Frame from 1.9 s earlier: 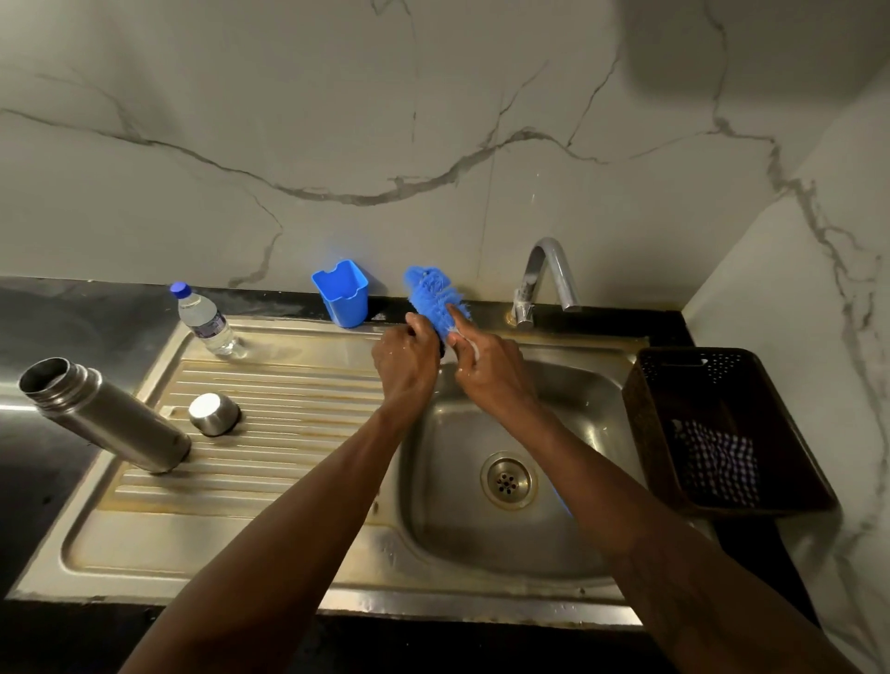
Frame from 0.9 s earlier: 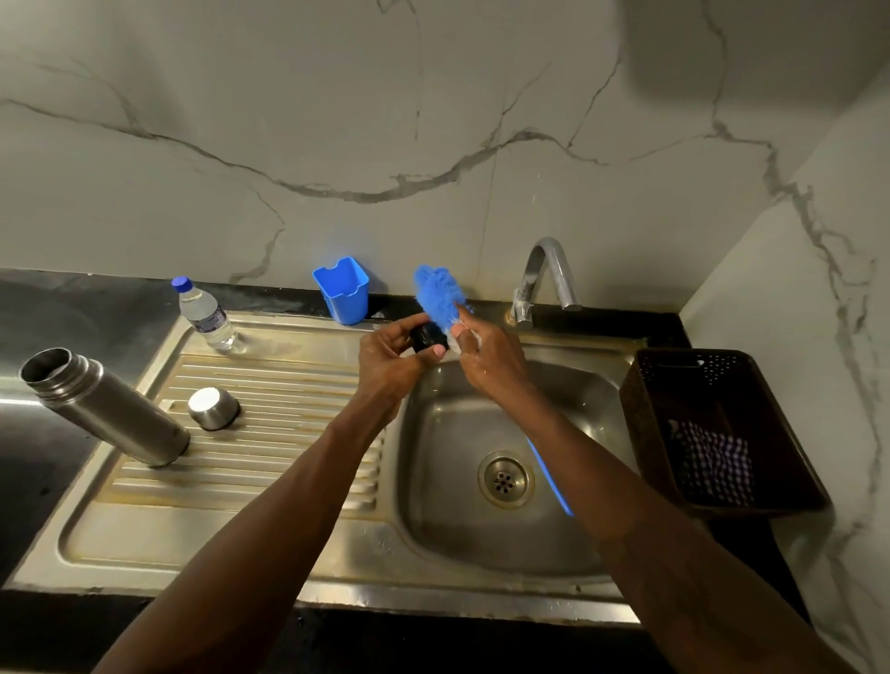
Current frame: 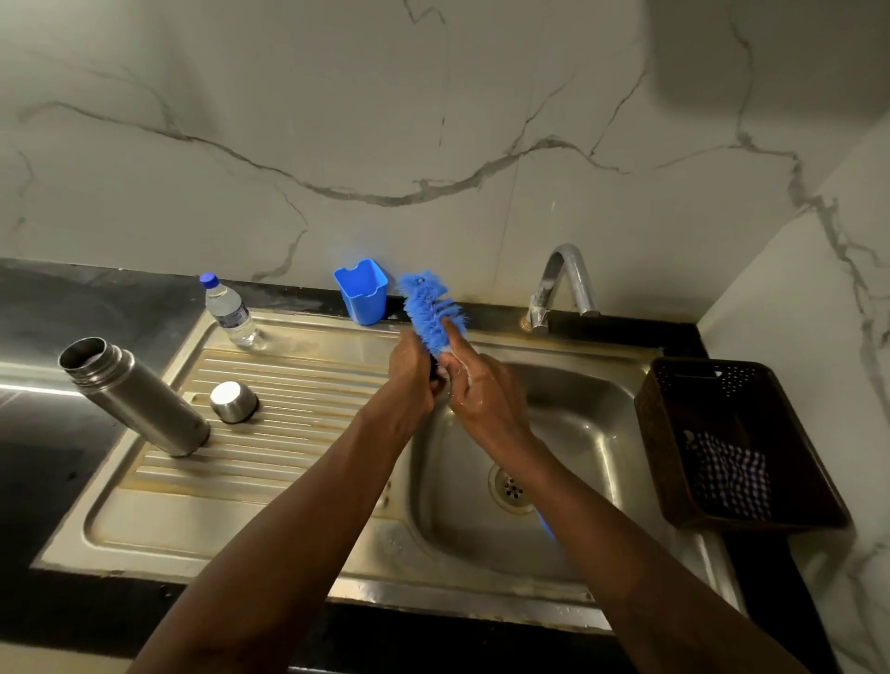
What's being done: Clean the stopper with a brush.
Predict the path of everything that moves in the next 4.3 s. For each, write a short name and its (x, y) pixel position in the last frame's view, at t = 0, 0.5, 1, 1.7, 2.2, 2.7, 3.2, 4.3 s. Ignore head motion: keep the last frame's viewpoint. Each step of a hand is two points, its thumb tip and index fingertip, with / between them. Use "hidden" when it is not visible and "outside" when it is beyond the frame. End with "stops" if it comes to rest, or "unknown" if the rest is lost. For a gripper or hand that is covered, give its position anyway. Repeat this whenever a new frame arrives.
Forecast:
blue and white bottle brush: (437, 335) (449, 302) (455, 302) (426, 306) (414, 308) (428, 322) (424, 319) (438, 290)
black flask stopper: (432, 367) (426, 335) (429, 320) (430, 345) (421, 354) (418, 343) (412, 338) (407, 306)
left hand: (415, 328)/(440, 342) (409, 323)/(441, 334) (411, 306)/(431, 325) (405, 314)/(413, 332) (397, 307)/(420, 321) (405, 318)/(428, 335) (401, 314)/(421, 332) (386, 266)/(425, 273)
right hand: (449, 354)/(454, 313) (464, 310)/(459, 299) (465, 319)/(460, 306) (442, 309)/(435, 296) (435, 319)/(432, 293) (444, 330)/(440, 300) (441, 333)/(442, 297) (451, 302)/(450, 269)

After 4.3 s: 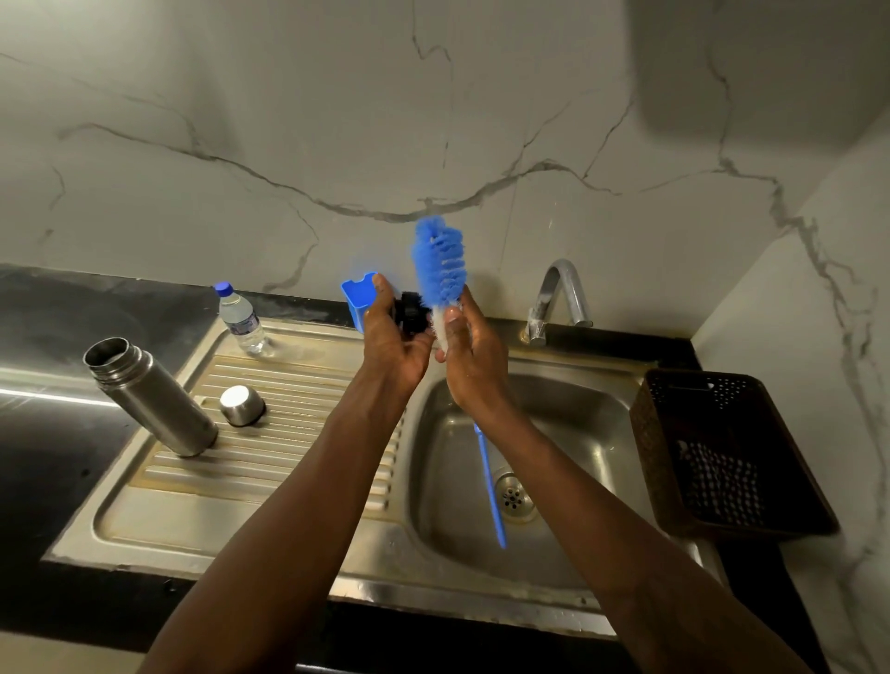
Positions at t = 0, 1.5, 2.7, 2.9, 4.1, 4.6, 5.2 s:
blue and white bottle brush: (439, 297) (386, 312) (432, 298) (438, 301) (408, 302) (385, 324) (422, 306)
black flask stopper: (410, 313) hidden (420, 326) (419, 330) (412, 341) stops
left hand: (391, 275)/(428, 282) (379, 296)/(414, 291) (414, 277)/(430, 302) (392, 296)/(420, 316) (387, 298)/(410, 303) (363, 300)/(402, 314) (392, 278)/(428, 293)
right hand: (452, 308)/(451, 279) (403, 314)/(399, 285) (439, 305)/(433, 291) (448, 308)/(442, 294) (415, 318)/(407, 302) (399, 332)/(395, 319) (424, 312)/(416, 314)

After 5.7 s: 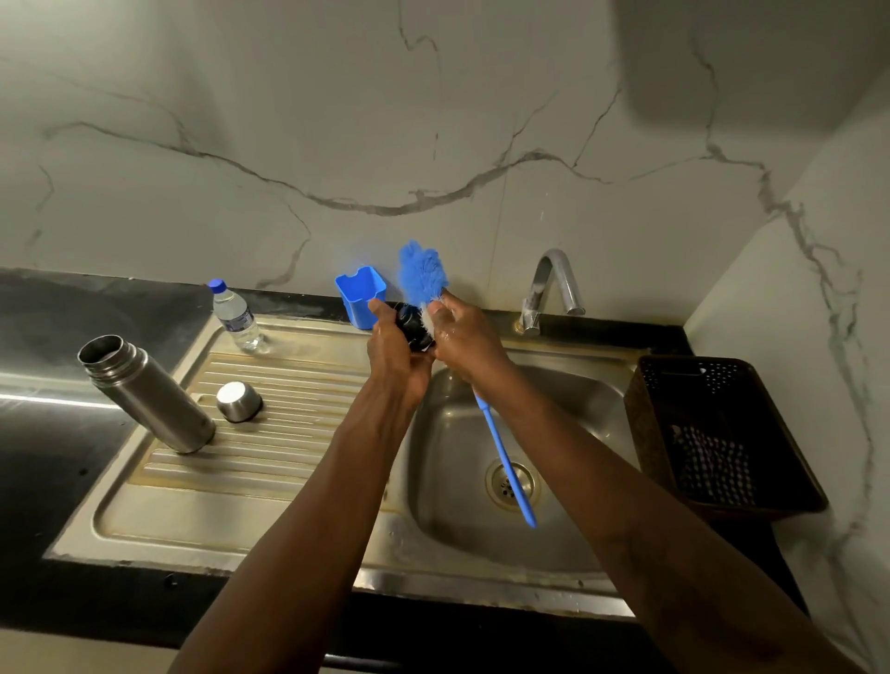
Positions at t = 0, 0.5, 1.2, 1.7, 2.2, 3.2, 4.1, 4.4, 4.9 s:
blue and white bottle brush: (426, 296) (419, 297) (427, 304) (399, 320) (420, 315) (444, 298) (453, 296) (444, 310) (458, 296)
black flask stopper: (413, 327) (414, 334) (417, 332) (408, 357) (409, 341) (430, 319) (439, 317) (428, 332) (443, 334)
left hand: (381, 294)/(421, 302) (415, 266)/(439, 278) (398, 279)/(429, 294) (349, 294)/(397, 308) (378, 282)/(420, 312) (416, 270)/(430, 302) (415, 283)/(453, 302) (413, 313)/(434, 316) (452, 297)/(474, 307)
right hand: (427, 301)/(417, 303) (424, 306)/(415, 304) (430, 312)/(429, 304) (411, 320)/(408, 321) (425, 320)/(422, 320) (446, 317)/(440, 307) (462, 305)/(456, 303) (456, 315)/(450, 314) (468, 306)/(463, 300)

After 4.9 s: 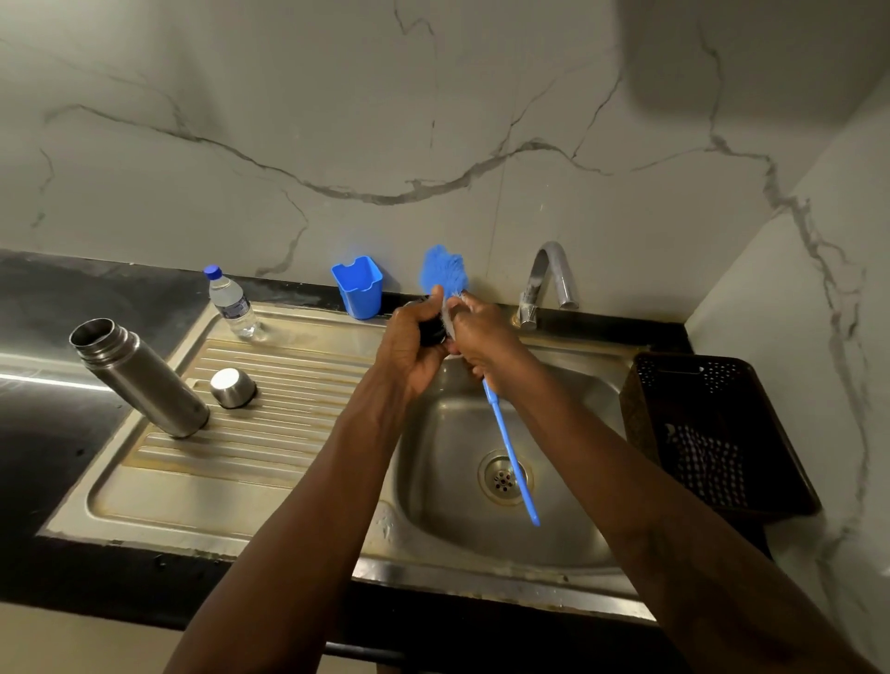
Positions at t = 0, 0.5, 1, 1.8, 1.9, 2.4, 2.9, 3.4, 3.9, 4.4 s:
blue and white bottle brush: (449, 288) (441, 295) (442, 304) (434, 306) (434, 306) (448, 287) (444, 287) (439, 297) (438, 296) (448, 294)
black flask stopper: (432, 325) (421, 321) (419, 309) (416, 322) (417, 321) (443, 330) (430, 324) (426, 326) (419, 311) (431, 319)
left hand: (442, 289)/(463, 299) (391, 294)/(437, 300) (381, 262)/(416, 300) (376, 288)/(417, 318) (387, 288)/(431, 311) (440, 285)/(463, 293) (440, 300)/(453, 299) (416, 289)/(439, 293) (389, 274)/(434, 284) (428, 293)/(450, 305)
right hand: (458, 298)/(455, 292) (448, 302)/(452, 293) (450, 311)/(448, 306) (441, 315)/(433, 316) (446, 309)/(440, 310) (460, 293)/(455, 288) (452, 297)/(448, 296) (450, 303)/(440, 312) (445, 302)/(445, 297) (451, 303)/(441, 303)

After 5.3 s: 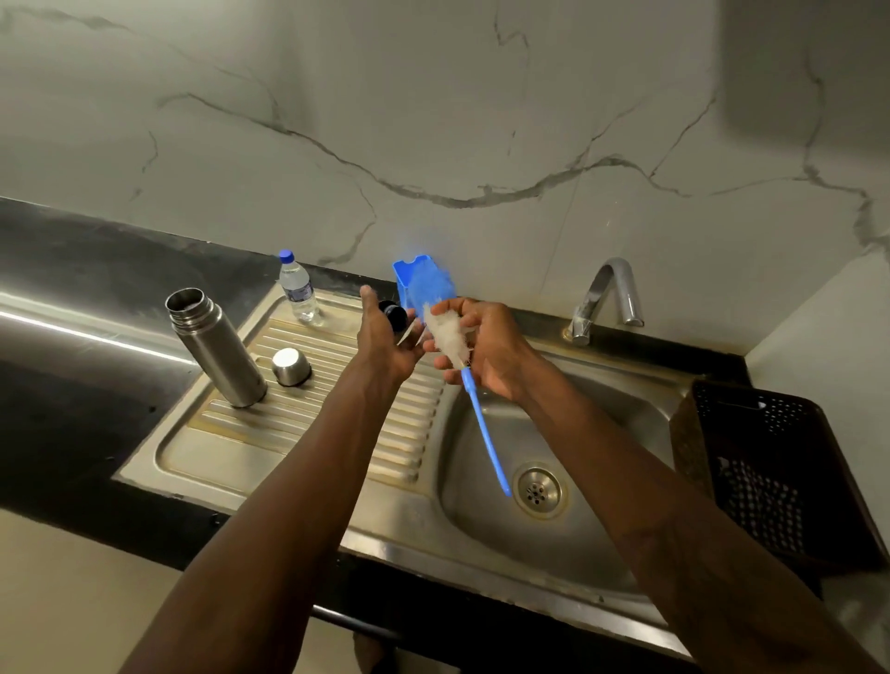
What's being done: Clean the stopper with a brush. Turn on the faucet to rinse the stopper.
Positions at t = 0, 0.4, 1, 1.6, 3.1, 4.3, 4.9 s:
blue and white bottle brush: (442, 324) (407, 267) (426, 210) (424, 228) (421, 250) stops
black flask stopper: (394, 318) (376, 291) (373, 247) (379, 263) (472, 314) (595, 363) (585, 399)
left hand: (370, 281)/(406, 308) (359, 252)/(395, 277) (361, 214)/(382, 239) (367, 233)/(389, 256) (475, 301)/(478, 300) (582, 318)/(579, 338) (583, 374)/(598, 389)
right hand: (458, 328)/(430, 314) (394, 306)/(408, 265) (408, 214)/(431, 216) (412, 230)/(429, 227) (479, 288)/(475, 300) (607, 354)/(599, 359) (590, 368)/(576, 372)

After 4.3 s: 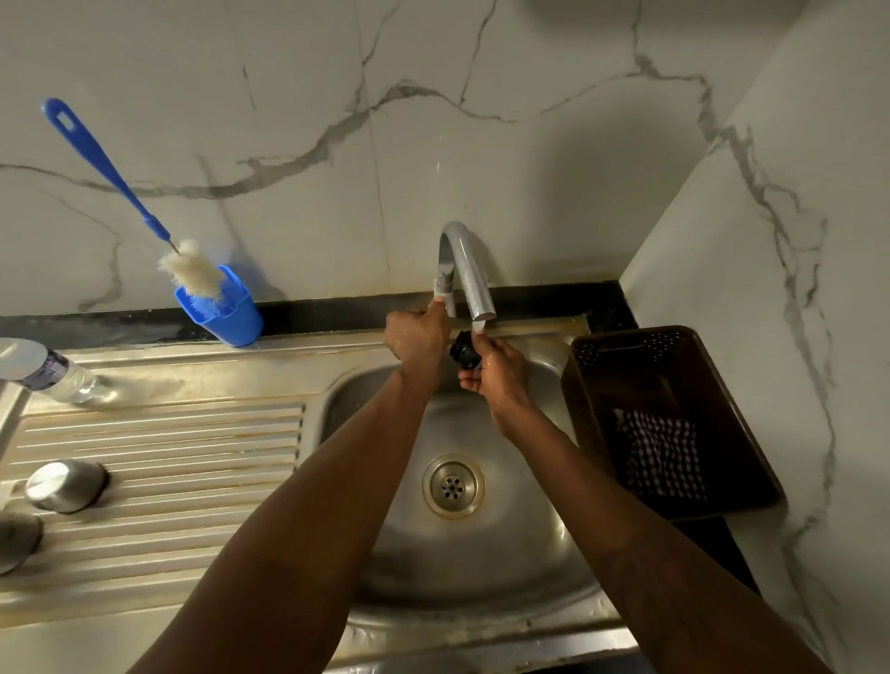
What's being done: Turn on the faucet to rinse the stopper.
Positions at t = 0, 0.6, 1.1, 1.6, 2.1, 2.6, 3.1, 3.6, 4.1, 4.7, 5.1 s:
black flask stopper: (466, 350) (466, 393) (468, 403) (463, 390) (462, 394) (456, 401) (451, 397) (458, 388) (458, 398) (466, 387) (471, 399)
left hand: (439, 297)/(443, 321) (457, 365)/(478, 377) (462, 368)/(472, 379) (454, 368)/(471, 369) (445, 376)/(470, 379) (447, 373)/(476, 381) (448, 370)/(470, 369) (446, 384)/(467, 378) (457, 391)/(483, 383) (448, 374)/(460, 379) (463, 386)/(450, 390)
right hand: (476, 336)/(469, 343) (462, 356)/(449, 364) (466, 363)/(445, 379) (460, 364)/(445, 372) (446, 375)/(461, 378) (451, 368)/(440, 369) (446, 383)/(442, 360) (459, 392)/(448, 367) (468, 379)/(458, 367) (462, 400)/(455, 373) (472, 383)/(451, 382)

